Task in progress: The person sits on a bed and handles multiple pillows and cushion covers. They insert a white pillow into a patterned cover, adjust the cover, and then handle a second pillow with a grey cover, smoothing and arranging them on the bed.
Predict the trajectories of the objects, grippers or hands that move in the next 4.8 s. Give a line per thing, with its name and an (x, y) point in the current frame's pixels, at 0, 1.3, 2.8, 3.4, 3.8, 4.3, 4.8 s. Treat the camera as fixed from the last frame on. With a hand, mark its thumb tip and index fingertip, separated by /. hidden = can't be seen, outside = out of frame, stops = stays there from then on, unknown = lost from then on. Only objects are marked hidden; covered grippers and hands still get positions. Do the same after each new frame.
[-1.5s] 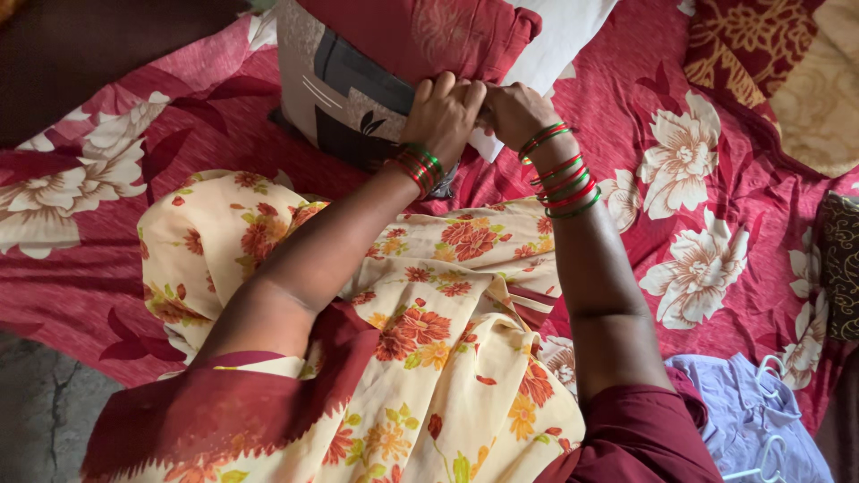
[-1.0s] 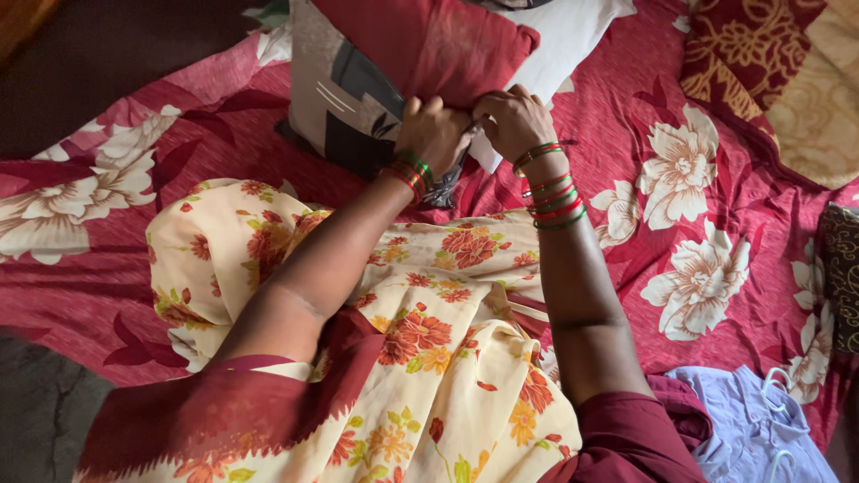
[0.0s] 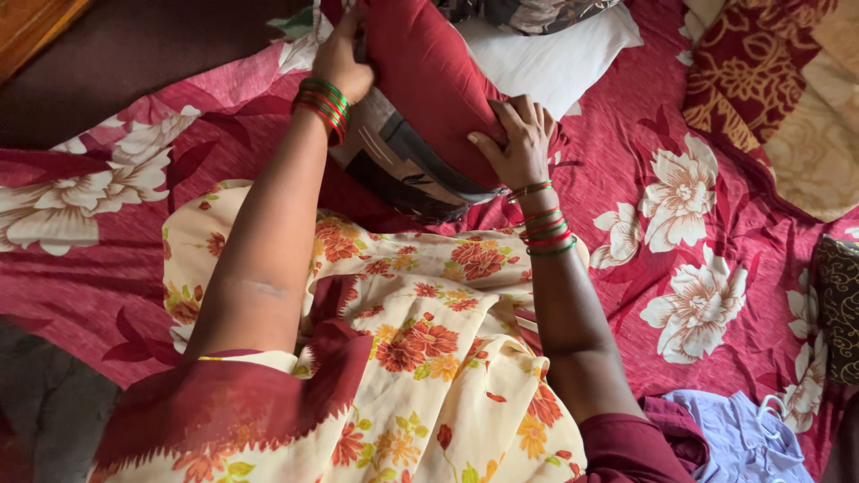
red cushion: (440, 91) (486, 142) (512, 102) (498, 105) (483, 97) (508, 64) (515, 33)
grey and black patterned cushion cover: (392, 150) (410, 157) (422, 103) (411, 116) (398, 136) (365, 58) (397, 66)
left hand: (364, 62)/(363, 12) (403, 81)/(400, 59) (457, 176)/(450, 161) (436, 184)/(437, 144) (477, 197)/(491, 159) (418, 80)/(461, 52) (449, 76)/(461, 39)
right hand: (468, 137)/(491, 101) (497, 110)/(517, 101) (518, 125)/(536, 79) (555, 145)/(570, 135) (539, 144)/(538, 136) (523, 123)/(552, 84) (490, 80)/(490, 21)

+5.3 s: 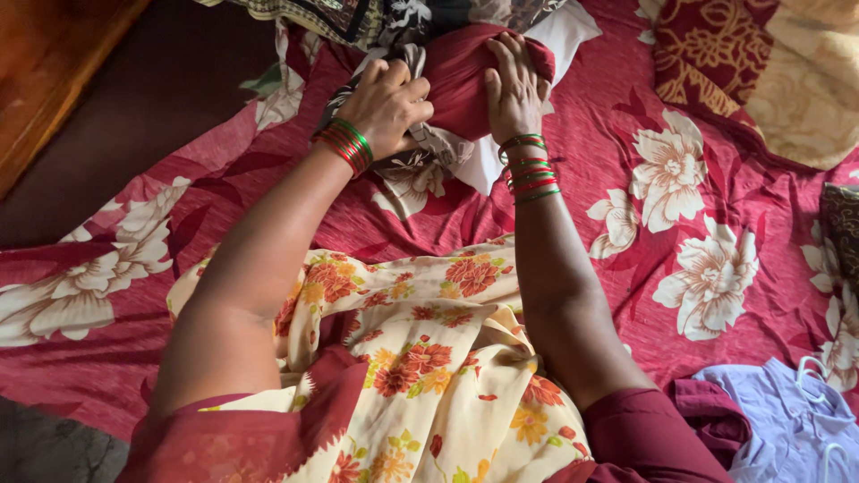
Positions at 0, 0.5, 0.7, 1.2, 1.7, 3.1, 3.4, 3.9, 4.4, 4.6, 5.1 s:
red cushion: (475, 78) (446, 93) (461, 84) (482, 86) (496, 113) (504, 123) (507, 108) (509, 107) (516, 148) (506, 160) (456, 147)
grey and black patterned cushion cover: (392, 123) (356, 143) (376, 144) (379, 108) (397, 137) (406, 196) (409, 195) (397, 172) (393, 109) (382, 101) (334, 122)
left hand: (412, 140)/(418, 118) (358, 146)/(367, 135) (376, 121)/(387, 115) (400, 155)/(410, 146) (443, 216)/(439, 204) (423, 110)/(402, 83) (409, 99)/(390, 84) (407, 106)/(404, 93) (453, 113)/(436, 95) (435, 95)/(424, 77) (316, 86)/(306, 77)
right hand: (487, 72)/(492, 42) (526, 120)/(553, 95) (499, 115)/(521, 85) (430, 121)/(434, 114) (481, 144)/(488, 146) (462, 154)/(465, 136) (468, 144)/(471, 129) (459, 140)/(467, 99) (444, 149)/(474, 86) (436, 153)/(481, 88) (464, 152)/(482, 144)

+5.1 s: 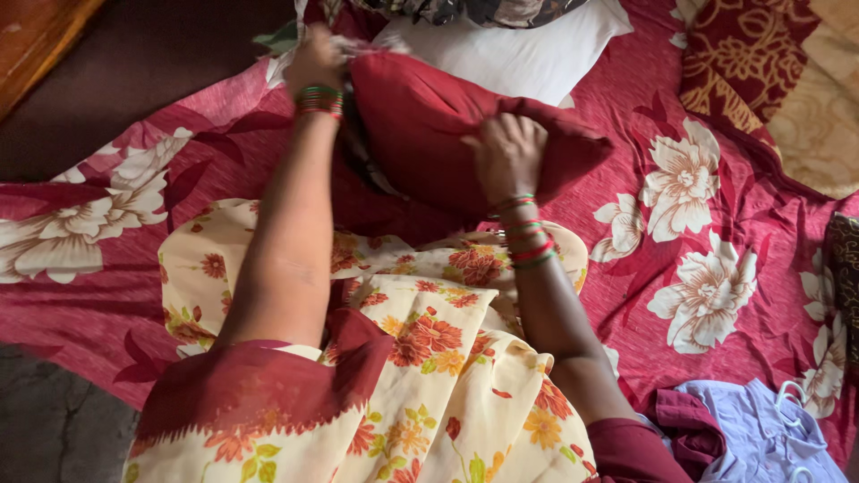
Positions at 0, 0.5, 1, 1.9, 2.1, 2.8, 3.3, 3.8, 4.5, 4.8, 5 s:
red cushion: (459, 131) (594, 87) (576, 87) stops
grey and black patterned cushion cover: (344, 91) (356, 104) (412, 143) (402, 122) (409, 118) (432, 117) (416, 115) (417, 120) (419, 121) (431, 100) (413, 96)
left hand: (329, 51)/(320, 40) (309, 47)/(307, 30) (427, 115)/(415, 96) (372, 77)/(411, 71) (389, 86)/(404, 76) (420, 102)/(422, 94) (407, 59)/(418, 59) (443, 101)/(437, 84) (448, 125)/(445, 95) (421, 115)/(422, 111) (402, 86)/(414, 88)
right hand: (470, 139)/(490, 133) (569, 111)/(597, 83) (449, 120)/(448, 74) (436, 118)/(439, 103) (464, 103)/(465, 88) (496, 93)/(491, 76) (447, 97)/(453, 93) (458, 94)/(463, 98) (460, 91)/(453, 95) (495, 67)/(487, 61) (455, 100)/(461, 88)

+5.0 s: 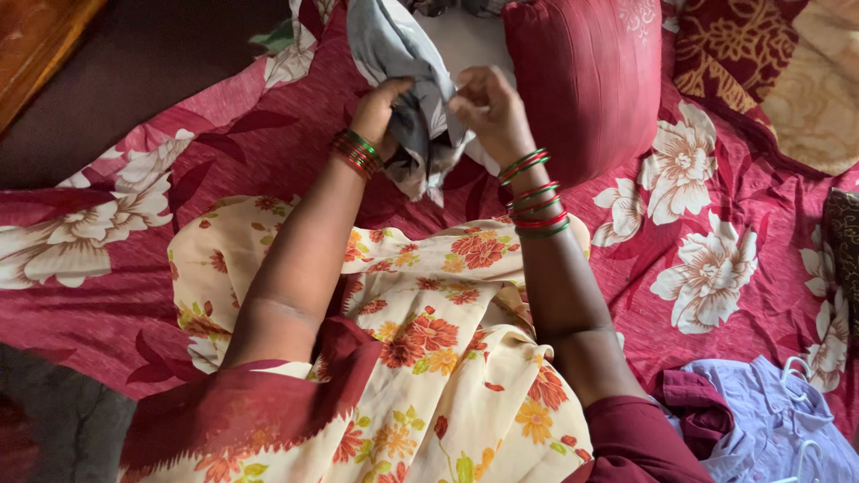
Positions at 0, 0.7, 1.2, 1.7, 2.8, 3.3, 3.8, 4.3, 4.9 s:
grey and black patterned cushion cover: (416, 94) (414, 92) (449, 118) (417, 106) (408, 95) (441, 112) (453, 130) (443, 117) (446, 121)
left hand: (404, 84)/(417, 86) (392, 53)/(410, 56) (438, 113)/(443, 97) (408, 93)/(413, 96) (397, 82)/(401, 78) (376, 143)/(360, 153) (448, 109)/(439, 95) (437, 79)/(426, 64) (432, 78)/(422, 73)
right hand: (459, 97)/(465, 84) (470, 99)/(478, 89) (509, 72)/(501, 76) (473, 91)/(476, 94) (465, 116)/(473, 112) (531, 78)/(529, 79) (498, 67)/(501, 66) (462, 98)/(463, 97) (478, 90)/(476, 100)

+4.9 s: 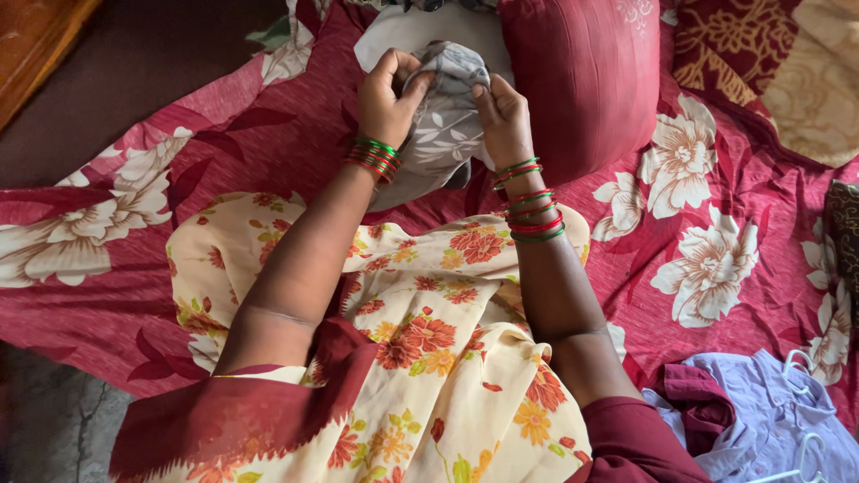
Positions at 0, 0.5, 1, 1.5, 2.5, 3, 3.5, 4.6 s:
grey and black patterned cushion cover: (440, 118) (437, 125) (425, 130) (419, 135) (437, 102) (405, 91) (432, 94) (441, 127)
left hand: (425, 75)/(416, 70) (435, 90)/(428, 79) (427, 105)/(425, 102) (432, 121)/(429, 103) (343, 57)/(338, 54) (454, 104)/(428, 72) (369, 31)/(363, 4) (457, 100)/(469, 42)
right hand: (472, 86)/(470, 97) (466, 86)/(469, 105) (436, 100)/(452, 100) (429, 112)/(440, 108) (541, 67)/(538, 68) (483, 64)/(484, 69) (477, 112)/(485, 81) (480, 104)/(484, 87)

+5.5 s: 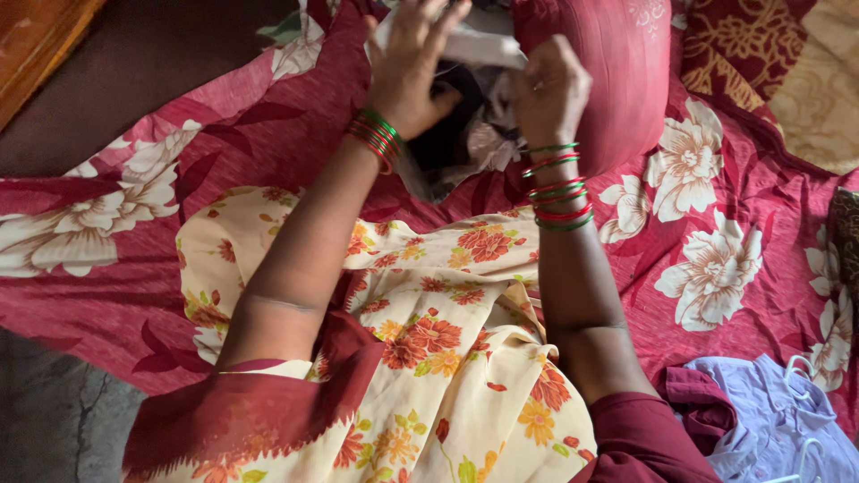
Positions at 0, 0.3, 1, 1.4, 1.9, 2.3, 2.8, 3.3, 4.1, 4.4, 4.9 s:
grey and black patterned cushion cover: (454, 102) (449, 122) (435, 128) (452, 116) (449, 51) (418, 135) (400, 182) (409, 182) (418, 90) (431, 110) (472, 140)
left hand: (436, 74)/(453, 18) (450, 71)/(458, 43) (403, 47)/(402, 23) (385, 62)/(395, 46) (371, 39)/(373, 20) (384, 112)/(394, 102) (347, 152)/(360, 130) (358, 167)/(371, 121) (420, 72)/(409, 76) (408, 55)/(416, 63) (480, 169)/(499, 166)
right hand: (522, 71)/(534, 69) (475, 98)/(484, 83) (488, 94)/(492, 78) (534, 81)/(547, 56) (534, 62)/(565, 2) (468, 119)/(461, 94) (480, 164)/(474, 150) (473, 159)/(465, 149) (430, 110)/(433, 93) (474, 132)/(465, 112) (446, 151)/(448, 146)

